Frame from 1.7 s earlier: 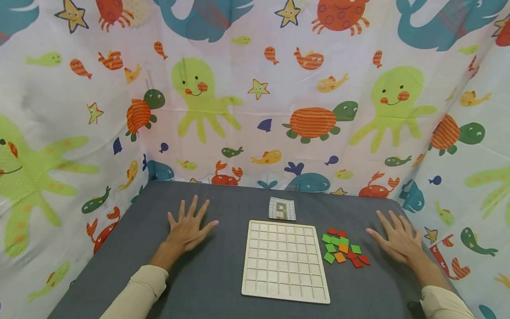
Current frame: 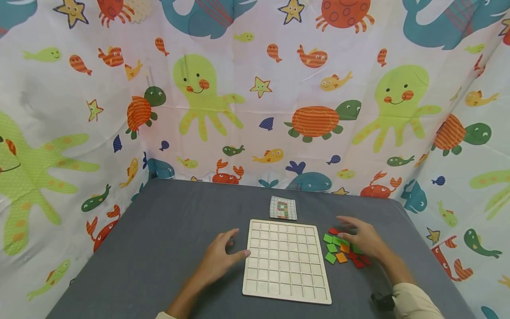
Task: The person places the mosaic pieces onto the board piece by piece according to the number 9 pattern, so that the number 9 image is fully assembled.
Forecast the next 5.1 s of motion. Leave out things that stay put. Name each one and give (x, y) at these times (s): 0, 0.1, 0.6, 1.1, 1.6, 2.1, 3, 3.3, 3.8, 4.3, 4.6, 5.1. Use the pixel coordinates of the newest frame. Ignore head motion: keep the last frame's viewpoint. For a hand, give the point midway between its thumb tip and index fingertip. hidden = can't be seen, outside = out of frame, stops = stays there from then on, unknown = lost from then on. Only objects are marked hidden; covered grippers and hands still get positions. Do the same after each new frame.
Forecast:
red quarter-circle tile: (333, 230) (333, 230) (333, 230) (333, 230) (332, 231) (333, 231) (327, 228) (322, 226) (309, 228) (295, 230) (288, 231) (281, 234)
left hand: (246, 237) (248, 240) (251, 245) stops
right hand: (337, 226) (336, 226) (334, 226) (332, 227) (333, 227) (332, 227) (328, 223) (323, 222) (310, 224) (296, 227) (290, 227) (282, 228)

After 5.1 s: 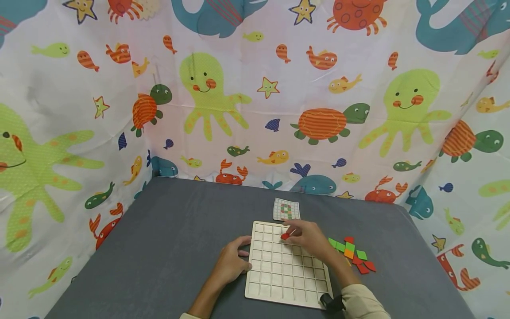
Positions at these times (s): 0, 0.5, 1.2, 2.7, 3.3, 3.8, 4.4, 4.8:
right hand: (285, 231) (280, 232) (278, 232) (293, 228) (309, 227) (319, 227) (327, 223) (329, 224)

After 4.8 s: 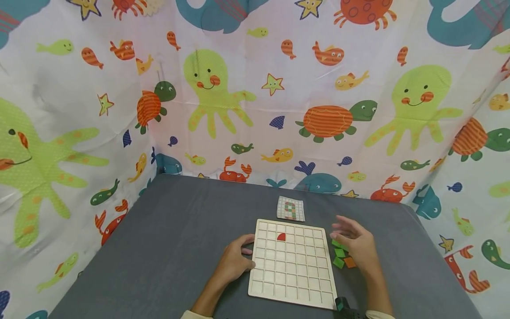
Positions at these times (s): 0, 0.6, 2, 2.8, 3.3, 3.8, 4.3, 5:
green square tile: (335, 243) (335, 243) (336, 241) (337, 241) (334, 235) (322, 231) (313, 232) (303, 234)
right hand: (334, 223) (336, 227) (339, 235) (340, 234) (337, 229) (326, 224) (316, 225) (307, 228)

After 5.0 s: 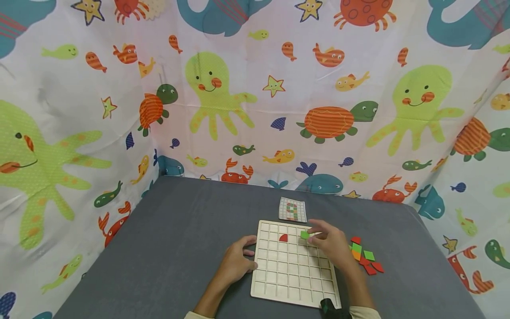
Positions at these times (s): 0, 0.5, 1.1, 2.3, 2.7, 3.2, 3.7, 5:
green square tile: (305, 235) (300, 238) (297, 239) (292, 239) stops
right hand: (309, 229) (303, 231) (300, 232) (298, 232) (299, 232) (303, 230) (317, 226) (351, 232)

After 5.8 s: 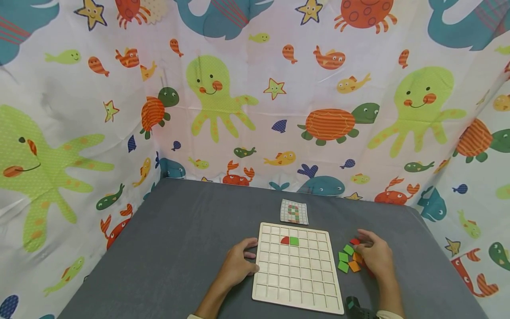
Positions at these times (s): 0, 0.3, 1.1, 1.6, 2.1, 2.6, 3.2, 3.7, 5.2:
red quarter-circle tile: (355, 241) (354, 241) (351, 241) (350, 241) (350, 242) (343, 237) (326, 234) (317, 233) (305, 241)
right hand: (357, 237) (356, 237) (353, 236) (353, 236) (353, 236) (344, 232) (327, 229) (318, 228) (306, 236)

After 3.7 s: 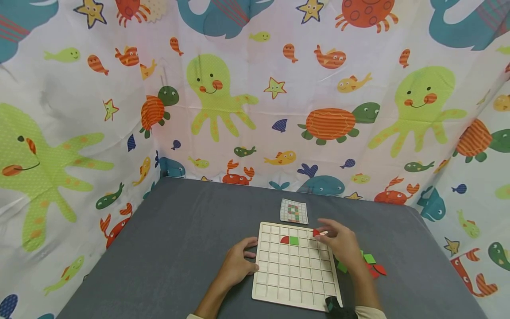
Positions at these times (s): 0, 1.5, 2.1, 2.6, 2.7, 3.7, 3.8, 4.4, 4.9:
red quarter-circle tile: (316, 233) (305, 241) stops
right hand: (318, 228) (306, 235) (307, 235) (309, 235) (309, 234) (336, 232) (338, 233) (348, 237) (349, 240)

